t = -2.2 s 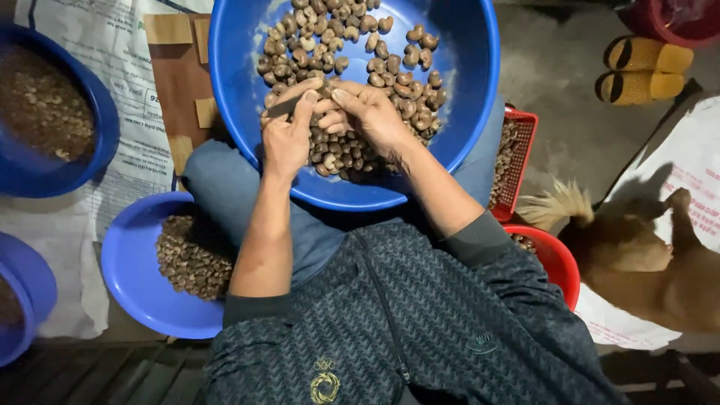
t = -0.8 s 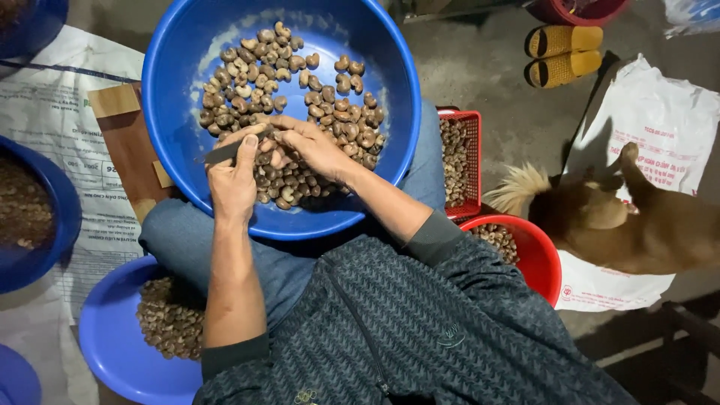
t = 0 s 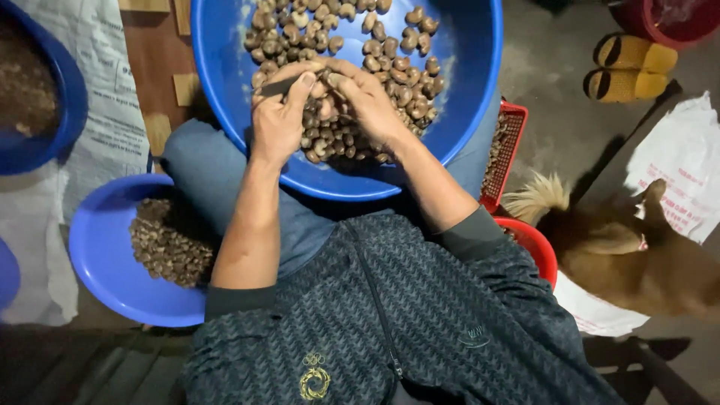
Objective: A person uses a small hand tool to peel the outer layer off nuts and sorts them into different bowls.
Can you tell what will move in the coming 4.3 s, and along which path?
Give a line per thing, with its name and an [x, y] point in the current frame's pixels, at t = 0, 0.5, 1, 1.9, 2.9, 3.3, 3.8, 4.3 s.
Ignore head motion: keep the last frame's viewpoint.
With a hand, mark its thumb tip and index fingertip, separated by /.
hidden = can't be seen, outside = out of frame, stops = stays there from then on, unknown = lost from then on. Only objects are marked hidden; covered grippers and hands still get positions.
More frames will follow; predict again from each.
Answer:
small flat peeling knife: [285, 85] [278, 89] [268, 87] [246, 74] [261, 78] [269, 84] [275, 79] [277, 78]
handful of cashew nuts: [323, 81] [523, 131] hidden hidden hidden hidden hidden hidden
left hand: [311, 80]/[319, 70] [303, 80]/[308, 70] [294, 79]/[297, 63] [272, 64]/[286, 49] [289, 70]/[297, 59] [293, 66]/[303, 57] [296, 63]/[306, 54] [302, 58]/[307, 54]
right hand: [335, 77]/[315, 63] [530, 116]/[531, 94] [503, 239]/[502, 239] [356, 115]/[346, 85] [332, 95]/[327, 77] [329, 65]/[325, 54] [327, 66]/[325, 52] [323, 69]/[323, 52]

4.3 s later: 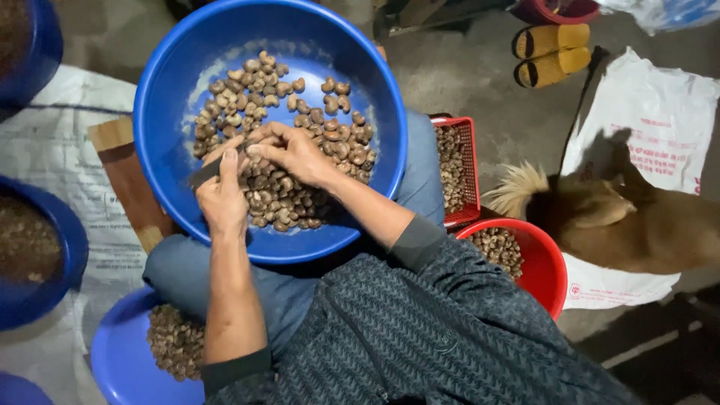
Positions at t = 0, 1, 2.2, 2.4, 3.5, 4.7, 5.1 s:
left hand: [228, 149]/[234, 143] [242, 154]/[251, 145] [235, 154]/[243, 144] [230, 153]/[237, 141] [233, 155]/[234, 143] [242, 157]/[244, 143] [243, 159]/[247, 149]
right hand: [255, 149]/[253, 136] [259, 155]/[260, 138] [262, 148]/[263, 157] [262, 146]/[262, 157] [472, 190]/[467, 200] [312, 180]/[307, 164] [310, 180]/[294, 162]

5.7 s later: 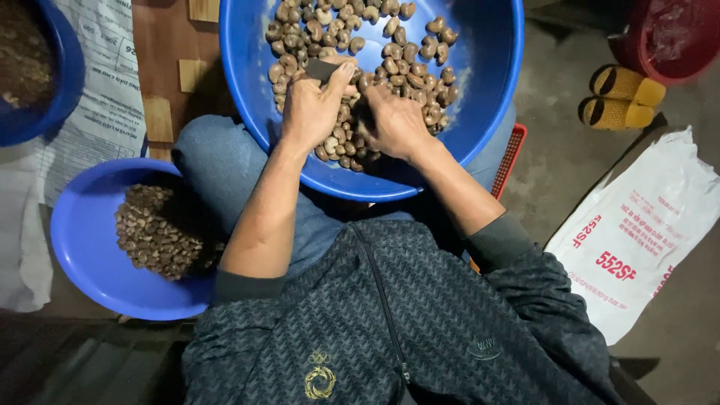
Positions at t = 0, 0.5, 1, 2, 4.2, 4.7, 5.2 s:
small flat peeling knife: [324, 70] [311, 67] [310, 70] [298, 66] hidden hidden hidden
handful of cashew nuts: [367, 83] [355, 68] [354, 68] [350, 60] hidden hidden hidden
left hand: [348, 71]/[354, 61] [342, 60]/[349, 52] [344, 64]/[349, 53] [331, 54]/[334, 49] unknown
right hand: [369, 121]/[368, 82] [352, 68]/[354, 46] [356, 71]/[359, 50] [350, 73]/[359, 61] [249, 54]/[248, 52] unknown

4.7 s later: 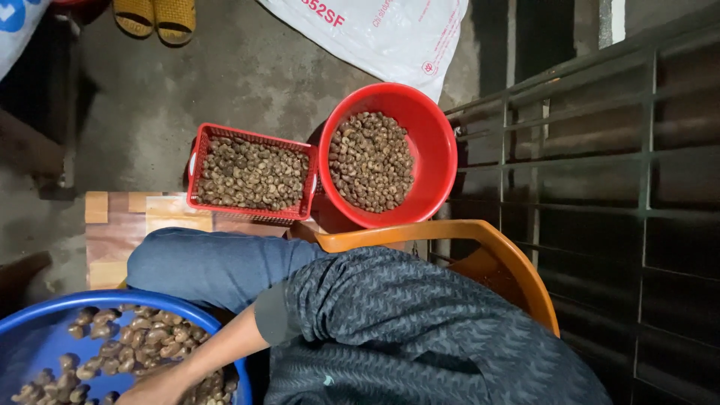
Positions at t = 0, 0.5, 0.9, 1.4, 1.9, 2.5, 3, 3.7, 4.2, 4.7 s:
handful of cashew nuts: hidden hidden outside outside [232, 180] [268, 157] hidden hidden hidden hidden

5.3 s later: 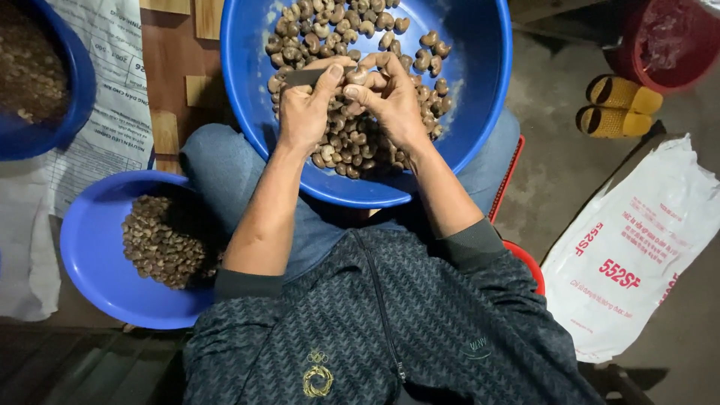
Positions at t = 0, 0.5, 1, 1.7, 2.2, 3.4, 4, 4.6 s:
handful of cashew nuts: [358, 77] [359, 76] [359, 79] [361, 76] [524, 193] hidden hidden hidden
handful of cashew nuts: hidden hidden hidden hidden hidden hidden [402, 98] [361, 77]
right hand: [351, 89]/[362, 64] [355, 83]/[363, 56] [352, 93]/[361, 55] [373, 73]/[357, 67] [534, 183]/[531, 178] [402, 108]/[406, 93] [398, 111]/[409, 80] [367, 85]/[363, 60]

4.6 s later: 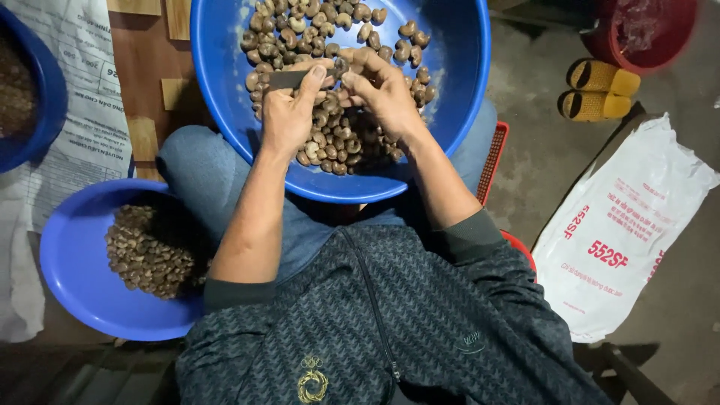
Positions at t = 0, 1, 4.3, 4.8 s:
small flat peeling knife: [291, 79] [295, 80] hidden [273, 71]
handful of cashew nuts: [339, 70] [338, 77] hidden [319, 70]
left hand: [322, 73]/[329, 64] [327, 69]/[331, 64] [309, 65]/[318, 55] [310, 61]/[316, 55]
right hand: [345, 77]/[340, 52] [336, 88]/[345, 65] [285, 70]/[272, 65] [336, 70]/[323, 55]

